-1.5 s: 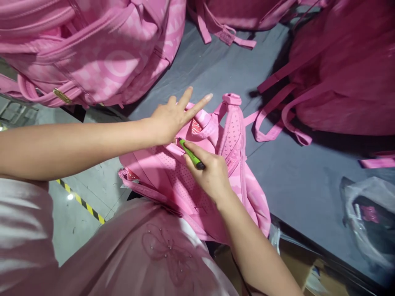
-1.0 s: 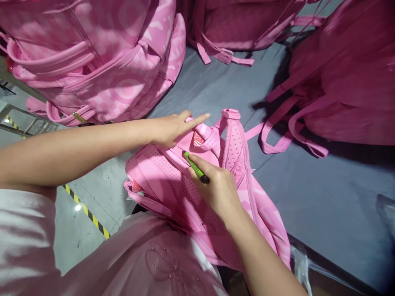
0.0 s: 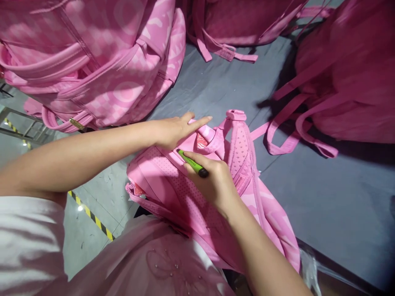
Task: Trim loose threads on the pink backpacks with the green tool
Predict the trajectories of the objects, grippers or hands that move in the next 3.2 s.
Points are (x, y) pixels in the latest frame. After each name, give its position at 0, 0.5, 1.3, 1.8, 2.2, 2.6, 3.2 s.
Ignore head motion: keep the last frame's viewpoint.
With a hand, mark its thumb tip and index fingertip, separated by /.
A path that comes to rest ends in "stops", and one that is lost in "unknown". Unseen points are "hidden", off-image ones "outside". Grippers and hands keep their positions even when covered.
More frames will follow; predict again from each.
green thread trimming tool: (193, 164) (189, 163) (185, 158) outside hidden hidden hidden
pink patterned backpack: (211, 196) (209, 196) (192, 181) (187, 186) (191, 193) (197, 199) (212, 263)
small black tag: hidden hidden hidden hidden hidden outside (282, 240)
left hand: (173, 147)/(211, 118) (173, 145)/(212, 117) (176, 141)/(207, 117) (179, 141)/(210, 118) (175, 141)/(203, 118) (175, 150)/(207, 121) (293, 254)/(272, 208)
right hand: (183, 164)/(178, 152) (183, 165)/(179, 152) (177, 159)/(173, 150) outside outside outside (353, 268)/(351, 263)

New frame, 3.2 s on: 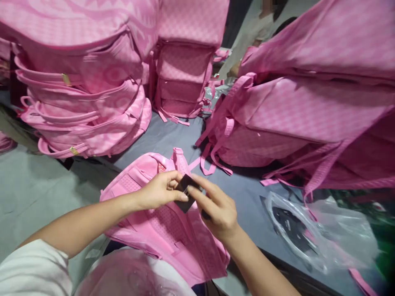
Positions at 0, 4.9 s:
left hand: (189, 196)/(186, 185) outside
right hand: (202, 194)/(194, 186) outside

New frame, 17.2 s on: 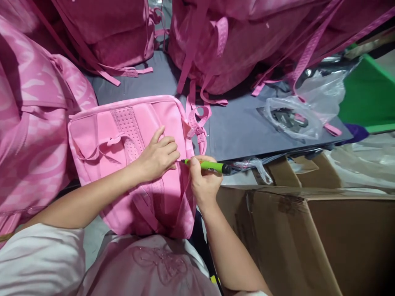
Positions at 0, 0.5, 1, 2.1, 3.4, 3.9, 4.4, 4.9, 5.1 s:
green thread trimming tool: (207, 165) (202, 161) (202, 159) (185, 193) (179, 159) (175, 164) (172, 166) (166, 165) (167, 165)
pink checkered backpack: (133, 164) (131, 161) (131, 162) (175, 201) (165, 181) (164, 181) (161, 178) (163, 178) (165, 177)
left hand: (180, 163)/(173, 159) (178, 161)/(171, 160) (177, 161)/(172, 158) (165, 163)/(173, 151) (158, 149)/(174, 120) (151, 150)/(162, 120) (155, 149)/(164, 122) stops
right hand: (191, 158)/(192, 160) (187, 155)/(187, 158) (186, 155)/(186, 159) (177, 185)/(171, 182) (170, 159)/(167, 162) (166, 166)/(161, 160) (162, 167)/(157, 164) (159, 167)/(157, 161) (158, 166)/(156, 161)

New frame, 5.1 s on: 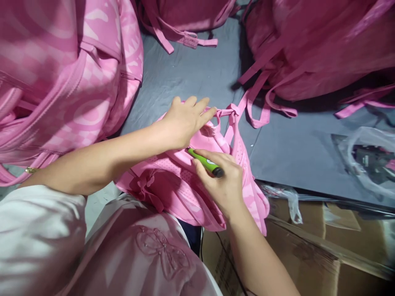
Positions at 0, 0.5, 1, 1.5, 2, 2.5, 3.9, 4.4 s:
green thread trimming tool: (206, 162) (170, 170) (163, 173) (160, 170) (148, 167) (147, 166) hidden hidden
pink checkered backpack: (193, 173) (192, 184) (186, 183) (185, 183) (185, 182) (180, 182) (168, 164) (150, 169)
left hand: (190, 142)/(219, 110) (145, 155)/(159, 112) (139, 147)/(160, 114) (135, 147)/(159, 117) (136, 147)/(160, 116) (133, 148)/(159, 118) (139, 149)/(159, 116) (134, 149)/(157, 124)
right hand: (195, 159)/(194, 153) (161, 168)/(159, 161) (154, 171)/(151, 165) (152, 169)/(148, 162) (143, 167)/(139, 160) (138, 166)/(138, 158) unknown

